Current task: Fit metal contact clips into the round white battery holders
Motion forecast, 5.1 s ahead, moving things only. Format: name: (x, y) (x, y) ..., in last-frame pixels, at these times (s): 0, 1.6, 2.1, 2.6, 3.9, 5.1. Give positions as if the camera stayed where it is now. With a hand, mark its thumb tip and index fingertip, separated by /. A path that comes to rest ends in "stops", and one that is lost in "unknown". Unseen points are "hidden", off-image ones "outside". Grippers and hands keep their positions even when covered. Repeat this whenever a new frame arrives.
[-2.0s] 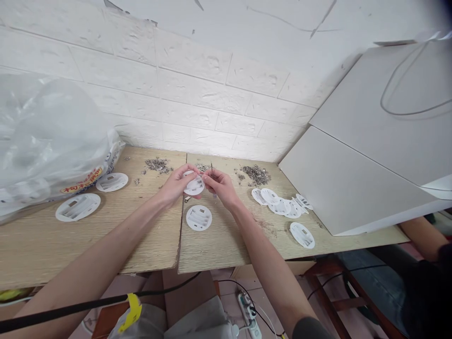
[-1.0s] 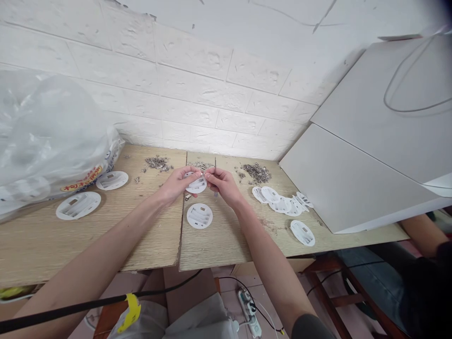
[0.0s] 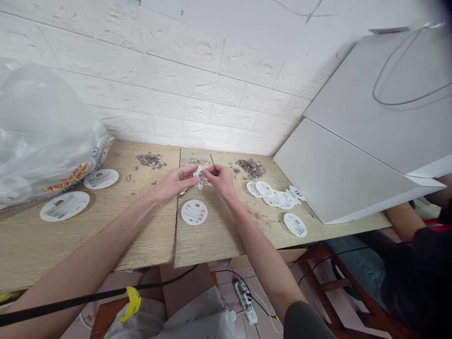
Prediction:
round white battery holder: (199, 177) hidden hidden (185, 171) (190, 175) (191, 172)
thin metal hand tool: (213, 167) (200, 174) stops

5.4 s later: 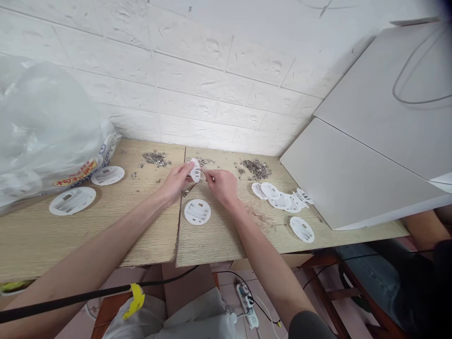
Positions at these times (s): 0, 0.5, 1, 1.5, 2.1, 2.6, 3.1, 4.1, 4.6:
round white battery holder: (195, 170) (196, 171) (195, 171) (196, 173) (197, 174) (195, 170) (203, 175) (219, 196) (227, 206)
thin metal hand tool: (207, 174) (204, 171) (203, 171) (207, 175) (206, 176) (207, 172) (218, 168) (240, 161) (237, 160)
left hand: (197, 161)/(202, 168) (200, 165)/(203, 170) (201, 166)/(203, 171) (199, 164)/(202, 171) (202, 168)/(204, 169) (197, 163)/(200, 166) (200, 172)/(196, 171) unknown
right hand: (209, 175)/(208, 182) (207, 176)/(205, 179) (205, 178)/(203, 178) (208, 175)/(206, 181) (210, 176)/(207, 182) (207, 173)/(204, 178) (205, 168)/(207, 170) (232, 155)/(227, 160) (230, 157)/(225, 161)

